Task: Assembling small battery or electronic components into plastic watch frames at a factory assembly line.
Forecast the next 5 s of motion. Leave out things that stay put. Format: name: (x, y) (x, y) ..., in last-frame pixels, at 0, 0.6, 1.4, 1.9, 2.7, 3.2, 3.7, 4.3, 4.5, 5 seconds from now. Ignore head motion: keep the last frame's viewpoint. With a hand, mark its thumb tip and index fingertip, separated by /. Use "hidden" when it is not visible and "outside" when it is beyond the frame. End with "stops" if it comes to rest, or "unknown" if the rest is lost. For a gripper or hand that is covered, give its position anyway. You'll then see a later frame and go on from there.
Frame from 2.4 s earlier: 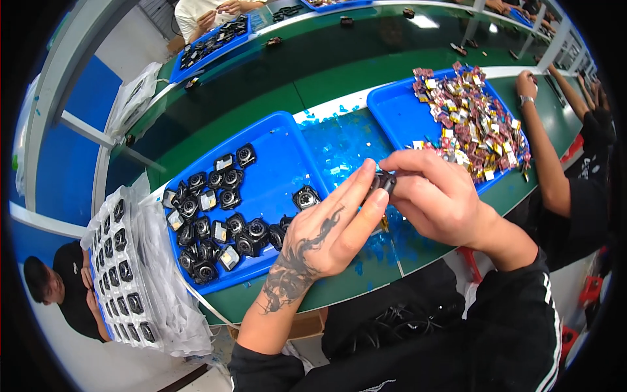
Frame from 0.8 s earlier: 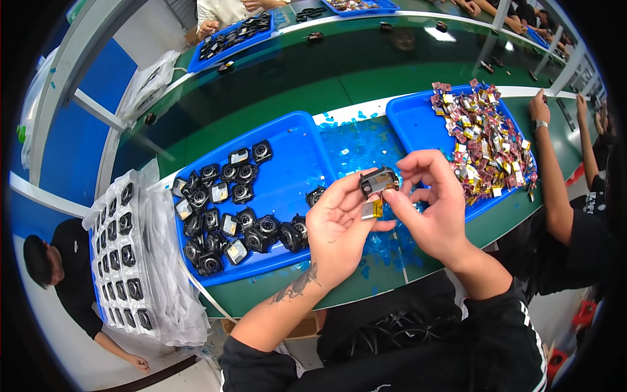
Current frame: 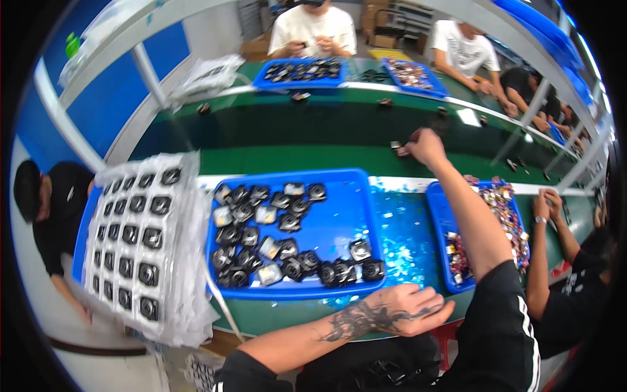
black watch case with circuit board and battery: (401, 149) (422, 150) stops
left hand: (427, 312)/(447, 300) (424, 327)/(428, 319) (410, 327)/(431, 320) (427, 320)/(447, 308) unknown
right hand: (397, 149)/(405, 142) (276, 248)/(257, 225) (270, 263)/(260, 245) (484, 208)/(483, 196) (463, 206)/(468, 183) (502, 205)/(502, 190) (502, 230)/(505, 223) (520, 247)/(524, 237) (511, 273)/(523, 263) (523, 274)/(523, 276)

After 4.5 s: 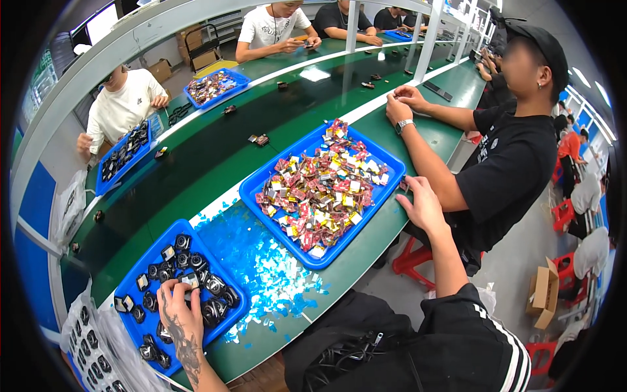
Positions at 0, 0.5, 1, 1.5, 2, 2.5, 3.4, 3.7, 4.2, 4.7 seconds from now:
black plastic watch case: hidden hidden (188, 286) (188, 277) (225, 254) (239, 262) (230, 262) (234, 266) (236, 270) (239, 268)
red circuit board with battery: hidden hidden hidden hidden (343, 168) (274, 279) (244, 263) (250, 270) stops
red circuit board with battery: (403, 185) (416, 193) (340, 168) hidden hidden hidden hidden hidden hidden hidden
left hand: (192, 293)/(187, 293) (193, 290)/(185, 288) (189, 288)/(180, 277) (190, 279)/(189, 271) (221, 260)/(215, 234) (264, 281)/(259, 266) (247, 274)/(246, 270) (251, 278)/(251, 273) stops
right hand: (402, 194)/(408, 176) (415, 187)/(417, 187) (332, 175)/(334, 160) (344, 177)/(340, 169) (346, 166)/(338, 161) (269, 257)/(270, 249) (250, 261)/(247, 260) (248, 264)/(247, 247) (255, 264)/(254, 258) (257, 263)/(255, 260)

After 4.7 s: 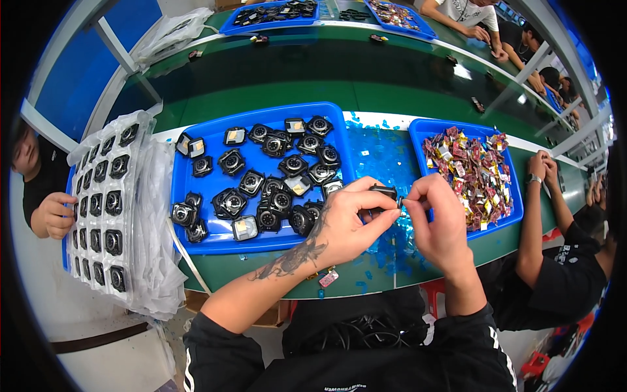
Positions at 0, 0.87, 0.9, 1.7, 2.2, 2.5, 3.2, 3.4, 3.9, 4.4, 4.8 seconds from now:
black plastic watch case: (383, 194) (351, 168) (350, 168) (390, 210) (387, 187) (391, 186) (393, 192) (400, 199) (390, 186) (388, 190) (389, 193)
red circuit board with battery: (401, 204) (375, 183) (375, 184) (400, 245) (383, 220) (385, 217) (383, 224) (387, 224) (392, 207) (399, 211) (398, 215)
left hand: (394, 215)/(395, 208) (371, 182)/(370, 179) (372, 184)/(371, 181) (392, 231)/(399, 230) (377, 200)/(385, 162) (383, 210)/(392, 175) (383, 213)/(395, 179) (385, 213)/(397, 180) (382, 187)/(391, 161) (387, 213)/(399, 192) (389, 219)/(400, 197)
right hand: (406, 202)/(411, 199) (343, 287)/(318, 271) (347, 285)/(324, 269) (404, 231)/(403, 216) (396, 206)/(396, 196) (395, 203)/(399, 194) (394, 204)/(406, 205) (397, 204)/(422, 200) (397, 216)/(401, 206) (407, 215)/(410, 197) (414, 213)/(411, 198)

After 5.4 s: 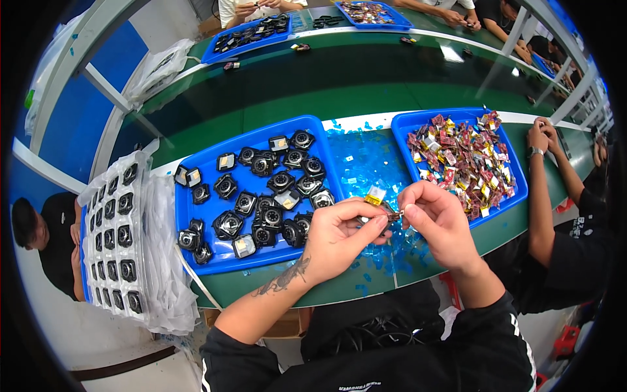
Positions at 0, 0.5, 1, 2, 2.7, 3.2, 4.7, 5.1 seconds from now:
black plastic watch case: (377, 216) (374, 199) (378, 199) (359, 165) (399, 90) stops
red circuit board with battery: (389, 209) (389, 199) (385, 203) (362, 168) (398, 88) stops
black plastic watch case: (281, 182) (281, 182) (281, 182) (281, 182) (281, 179) (337, 179) (356, 203) (344, 196)
left hand: (382, 223)/(388, 214) (379, 215)/(374, 182) (375, 216)/(379, 177) (367, 199)/(339, 155) (391, 257)/(407, 275) (331, 182)/(337, 168) (352, 196)/(354, 182) (344, 190)/(342, 171)
right hand: (406, 210)/(403, 209) (401, 206)/(409, 193) (399, 205)/(418, 181) (380, 162)/(381, 133) (291, 179)/(278, 160) (343, 189)/(331, 181) (421, 142)/(421, 136) (463, 142)/(463, 136)

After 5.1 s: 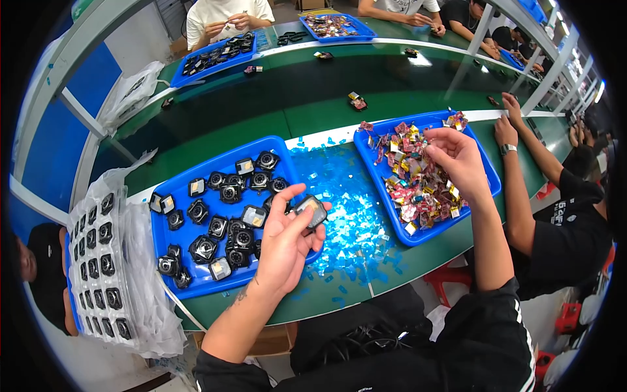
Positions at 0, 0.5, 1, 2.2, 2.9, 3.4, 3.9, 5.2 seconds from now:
black plastic watch case: (311, 213) (331, 224) (322, 222) (314, 209) (330, 211) (332, 212) (329, 220) (335, 222)
red circuit board with battery: (423, 150) (360, 236) (341, 235) (362, 232) (328, 236) (341, 232) (341, 239) (334, 230)
left hand: (311, 207)/(309, 189) (362, 249)/(363, 232) (353, 239)/(351, 232) (327, 216)/(315, 180) (341, 227)/(344, 189) (342, 226)/(339, 184) (345, 232)/(356, 217) (343, 234)/(348, 193)
right hand: (429, 148)/(428, 142) (366, 223)/(368, 212) (360, 228)/(367, 220) (374, 215)/(377, 207) (349, 217)/(348, 209) (351, 210)/(365, 199) (366, 228)/(369, 222) (352, 228)/(365, 196)

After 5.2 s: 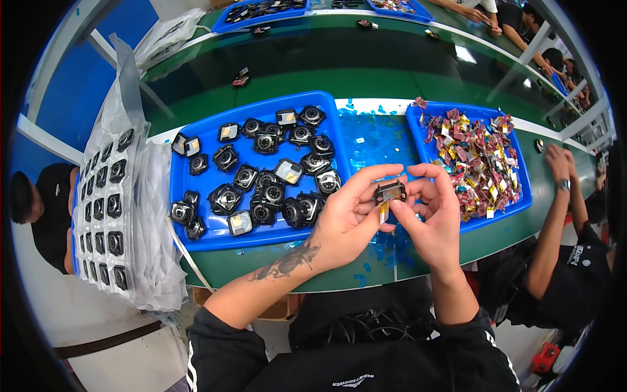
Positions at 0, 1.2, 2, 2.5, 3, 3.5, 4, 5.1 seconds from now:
black plastic watch case: (390, 192) (408, 72) stops
red circuit board with battery: (388, 201) (406, 71) stops
black plastic watch case: (289, 171) hidden (338, 161) (371, 180) (373, 183) (373, 186) (365, 174) (385, 176)
red circuit board with battery: (419, 103) (419, 103) (418, 105) (386, 226) (393, 233) (390, 224) (391, 204) (387, 199)
left hand: (382, 209)/(396, 166) (357, 216)/(352, 215) (346, 154)/(350, 137) (386, 207)/(395, 194) (391, 216)/(393, 210) (390, 213)/(391, 203) (381, 194)/(385, 191) (381, 200)/(387, 158)
right hand: (391, 204)/(411, 173) (294, 179)/(293, 167) (434, 108)/(433, 103) (403, 215)/(398, 214) (401, 195)/(395, 186) (403, 199)/(409, 193) (420, 179)/(412, 164) (391, 190)/(393, 181)

